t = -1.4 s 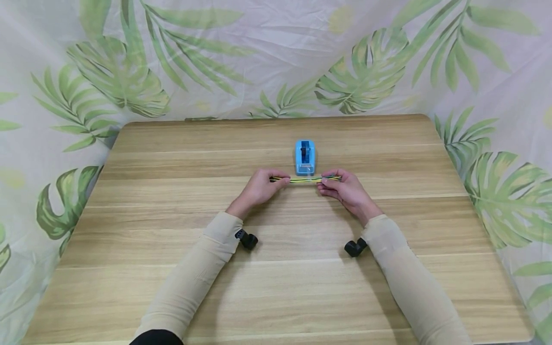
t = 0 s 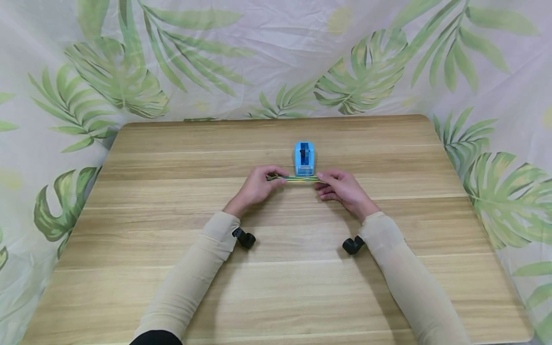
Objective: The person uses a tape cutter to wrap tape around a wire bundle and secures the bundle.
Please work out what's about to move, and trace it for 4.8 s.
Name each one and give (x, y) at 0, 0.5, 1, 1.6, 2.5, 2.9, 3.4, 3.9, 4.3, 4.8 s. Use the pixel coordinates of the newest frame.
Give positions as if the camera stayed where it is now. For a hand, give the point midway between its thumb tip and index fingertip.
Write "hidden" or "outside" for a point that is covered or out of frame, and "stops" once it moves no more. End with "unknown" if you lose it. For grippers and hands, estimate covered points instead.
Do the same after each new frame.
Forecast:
green and yellow wire bundle: (302, 178) (302, 179) (300, 179) (301, 180) (301, 180) (301, 179) (303, 181) (302, 181) (302, 183) (297, 188)
left hand: (278, 179) (279, 180) (287, 156) (293, 155) stops
right hand: (307, 176) (307, 179) (307, 178) (306, 179) (307, 180) (306, 180) (304, 180) (297, 181) (298, 183) (298, 187)

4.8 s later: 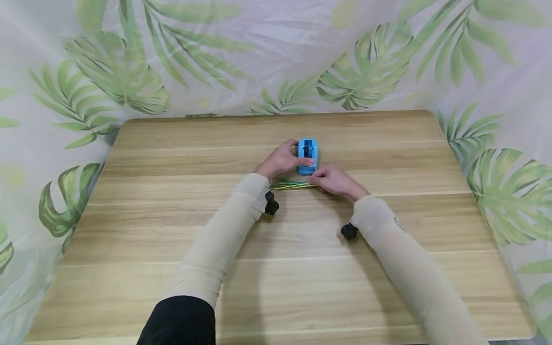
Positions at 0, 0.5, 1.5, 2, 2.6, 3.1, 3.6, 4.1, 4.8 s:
left hand: (296, 153) (294, 150) (280, 182) (278, 183) (281, 183) (281, 184) (282, 186) (282, 187) (281, 182)

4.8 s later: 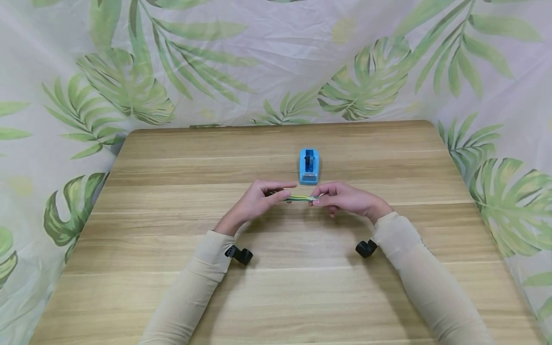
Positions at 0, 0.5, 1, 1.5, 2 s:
left hand: (283, 190) (275, 194) (272, 197) stops

